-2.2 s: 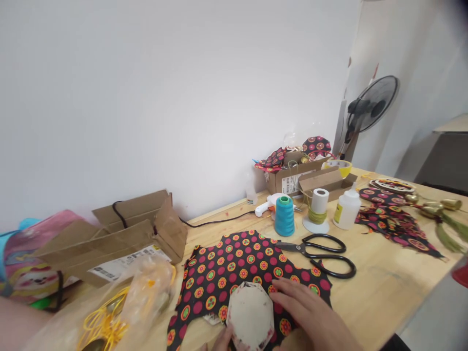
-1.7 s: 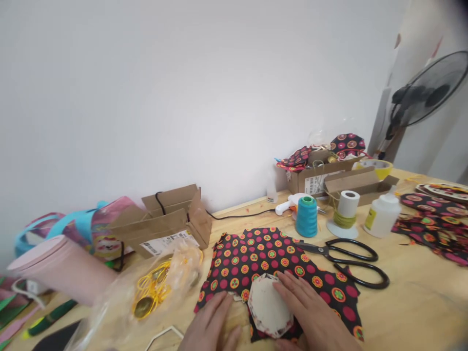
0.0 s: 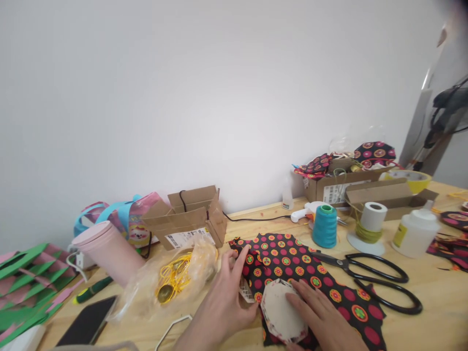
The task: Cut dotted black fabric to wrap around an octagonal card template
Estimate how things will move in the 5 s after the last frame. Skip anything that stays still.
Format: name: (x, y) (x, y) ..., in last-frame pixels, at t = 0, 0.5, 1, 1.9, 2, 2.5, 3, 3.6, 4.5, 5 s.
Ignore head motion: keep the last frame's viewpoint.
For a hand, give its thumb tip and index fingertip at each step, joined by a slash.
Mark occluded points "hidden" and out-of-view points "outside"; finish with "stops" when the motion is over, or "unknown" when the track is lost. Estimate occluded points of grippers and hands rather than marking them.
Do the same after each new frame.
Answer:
dotted black fabric sheet: (296, 271) (295, 268) (295, 266) (286, 269) stops
white octagonal card template: (284, 310) (285, 307) (286, 303) (288, 305) (288, 306) (293, 299) (288, 307) (289, 309) (287, 306) (288, 305)
white octagonal lattice frame: (246, 291) (247, 287) (251, 282) (201, 291) (196, 284) (201, 289) stops
left hand: (251, 297)/(247, 246) (253, 300)/(248, 250) (260, 292)/(258, 243) (200, 301)/(222, 269) (221, 299)/(239, 275) (273, 338)/(270, 279) (271, 348)/(271, 282) (268, 334)/(288, 316) (249, 285)/(253, 283) (266, 343)/(269, 279)
right hand: (296, 333)/(288, 296) (291, 330)/(290, 295) (300, 317)/(287, 289) (295, 332)/(291, 288) (298, 331)/(293, 287) (310, 329)/(298, 282) (308, 328)/(299, 284) (329, 325)/(314, 296) (367, 310)/(356, 294) (301, 337)/(287, 281)

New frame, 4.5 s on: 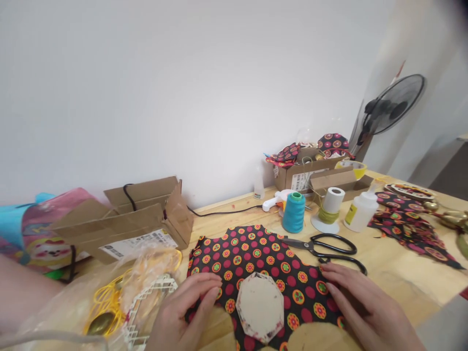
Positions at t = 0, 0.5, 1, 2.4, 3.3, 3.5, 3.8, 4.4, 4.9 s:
white octagonal card template: (260, 306) (261, 304) (254, 307) (198, 269) (201, 285) (203, 278) (203, 278) (201, 284) (203, 284)
left hand: (217, 293)/(223, 289) outside/(241, 280) (217, 321)/(217, 264) (188, 290)/(207, 272) (175, 300)/(190, 266) (180, 298)/(192, 268) (179, 296)/(197, 279) (181, 296)/(198, 280) (185, 299)/(197, 281)
right hand: (331, 290)/(322, 276) (274, 333)/(260, 276) (267, 333)/(257, 281) (208, 293)/(210, 250) (211, 304)/(206, 263) (212, 297)/(208, 259) (212, 298)/(208, 259) (217, 282)/(213, 255) (212, 309)/(208, 264)

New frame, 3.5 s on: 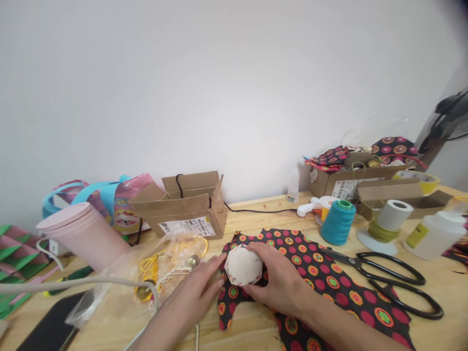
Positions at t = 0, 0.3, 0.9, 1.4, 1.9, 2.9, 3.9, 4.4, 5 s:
white octagonal card template: (244, 266) (243, 266) (243, 272) (243, 271) (242, 272) (243, 275) (243, 276) (244, 279) (263, 294)
left hand: (219, 280)/(228, 255) (219, 277)/(233, 266) (221, 278)/(235, 268) (224, 282)/(233, 268) (223, 285)/(229, 268) (221, 285)/(229, 268) (222, 287)/(229, 268) (223, 288)/(227, 267) (231, 283)/(238, 282)
right hand: (249, 286)/(246, 250) (248, 287)/(245, 250) (254, 273)/(250, 247) (249, 298)/(245, 255) (246, 294)/(242, 254) (255, 277)/(247, 247) (249, 301)/(242, 259) (255, 311)/(242, 275) (283, 328)/(261, 285)

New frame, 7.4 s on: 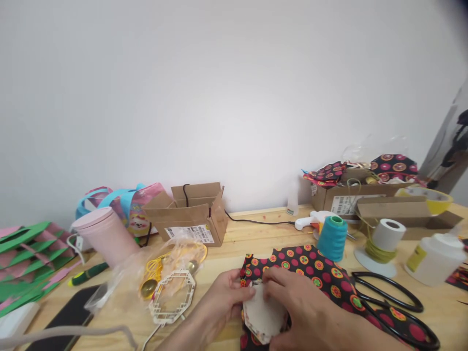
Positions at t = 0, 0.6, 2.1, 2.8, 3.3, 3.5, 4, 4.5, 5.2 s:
dotted black fabric sheet: (316, 292) (296, 281) (298, 287) (298, 288) (299, 288) (299, 288) (300, 287) (301, 288) (307, 292)
white octagonal card template: (264, 312) (266, 291) (262, 281) (255, 297) stops
left hand: (260, 289)/(261, 274) (245, 292)/(256, 265) (251, 290)/(237, 253) (247, 284)/(252, 261) (241, 289)/(245, 259) (241, 289)/(243, 260) (247, 292)/(254, 267) (247, 284)/(251, 274) (252, 297)/(258, 280)
right hand: outside/(265, 303) (277, 327)/(263, 271) (268, 308)/(259, 263) (268, 324)/(246, 282) (265, 333)/(246, 285) (263, 335)/(244, 286) (263, 332)/(246, 283) (261, 334)/(245, 284) (261, 336)/(246, 285)

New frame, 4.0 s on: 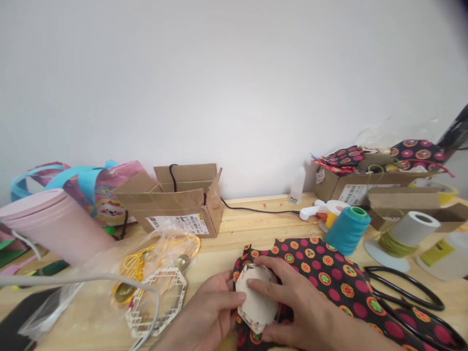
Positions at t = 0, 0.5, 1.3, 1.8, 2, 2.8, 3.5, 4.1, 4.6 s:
dotted black fabric sheet: (316, 290) (317, 290) (323, 294) (325, 294) (324, 294) (323, 295) stops
left hand: (252, 296)/(258, 265) (250, 286)/(255, 274) (258, 303)/(264, 281) (254, 289)/(256, 278) (247, 275)/(247, 278) (232, 293)/(236, 259) (235, 321)/(230, 336) (225, 325)/(233, 295) (260, 312)/(274, 277)
right hand: (269, 339)/(248, 283) (268, 344)/(247, 285) (269, 348)/(249, 287) (269, 346)/(250, 286) (270, 348)/(251, 287) (268, 345)/(251, 286) (270, 339)/(252, 289) (265, 336)/(251, 292) (270, 329)/(256, 292)

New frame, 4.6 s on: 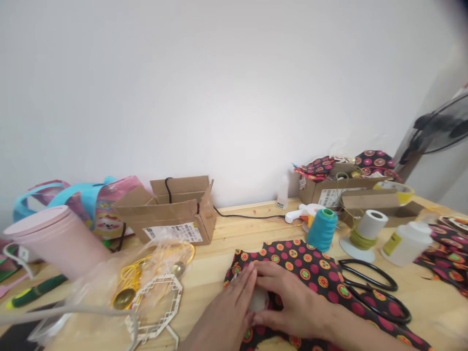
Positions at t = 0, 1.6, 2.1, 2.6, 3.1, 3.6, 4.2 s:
dotted black fabric sheet: (300, 288) hidden hidden (344, 326) (313, 284) (305, 283) (302, 286)
white octagonal card template: (254, 295) hidden hidden outside (266, 286) (264, 282) (259, 280)

